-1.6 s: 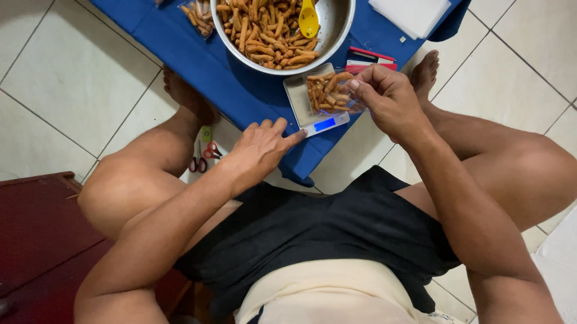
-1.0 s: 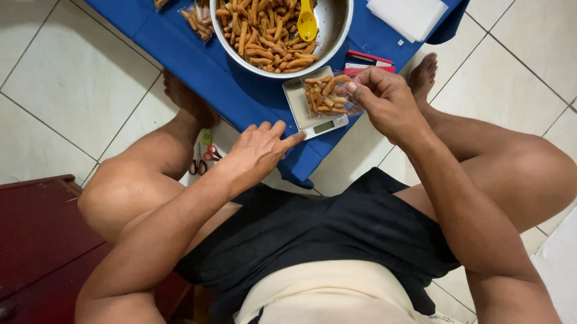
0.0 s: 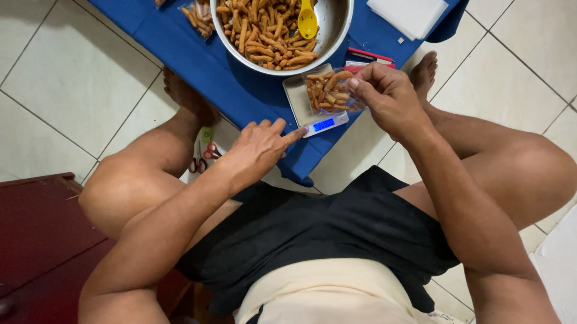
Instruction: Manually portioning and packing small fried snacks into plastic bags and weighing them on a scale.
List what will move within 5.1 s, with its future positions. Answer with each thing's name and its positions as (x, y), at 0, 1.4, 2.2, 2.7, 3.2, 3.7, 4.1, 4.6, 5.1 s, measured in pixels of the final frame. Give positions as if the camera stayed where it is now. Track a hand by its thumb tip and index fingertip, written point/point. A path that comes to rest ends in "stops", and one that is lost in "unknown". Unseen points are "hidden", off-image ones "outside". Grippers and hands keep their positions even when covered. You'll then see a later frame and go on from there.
small clear plastic bag of fried snack sticks: (332, 92) (332, 95) (332, 94) (324, 101) stops
left hand: (282, 152)/(306, 126) (278, 150)/(298, 117) (277, 142)/(295, 106) (276, 139)/(294, 103) (274, 137)/(293, 100) stops
right hand: (351, 81)/(347, 87) (350, 85)/(345, 92) (352, 84)/(347, 90) (339, 89)/(336, 97) (343, 90)/(348, 97) (362, 86)/(371, 83) (362, 88)/(366, 86) (365, 89)/(362, 89) (361, 91)/(361, 91)

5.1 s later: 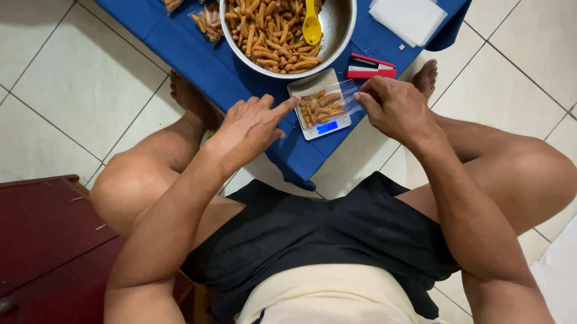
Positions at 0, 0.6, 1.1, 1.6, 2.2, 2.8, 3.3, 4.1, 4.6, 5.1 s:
small clear plastic bag of fried snack sticks: (325, 106) (325, 106) (325, 106) (325, 109) (312, 45) outside outside outside outside outside
left hand: (278, 135)/(294, 98) (278, 133)/(295, 95) (277, 132)/(293, 94) (283, 126)/(296, 88) (321, 78)/(326, 58) outside outside outside outside outside
right hand: (363, 94)/(362, 94) (361, 94)/(359, 99) (360, 92)/(357, 98) (354, 101)/(354, 97) (358, 6)/(361, 18) outside outside outside outside outside

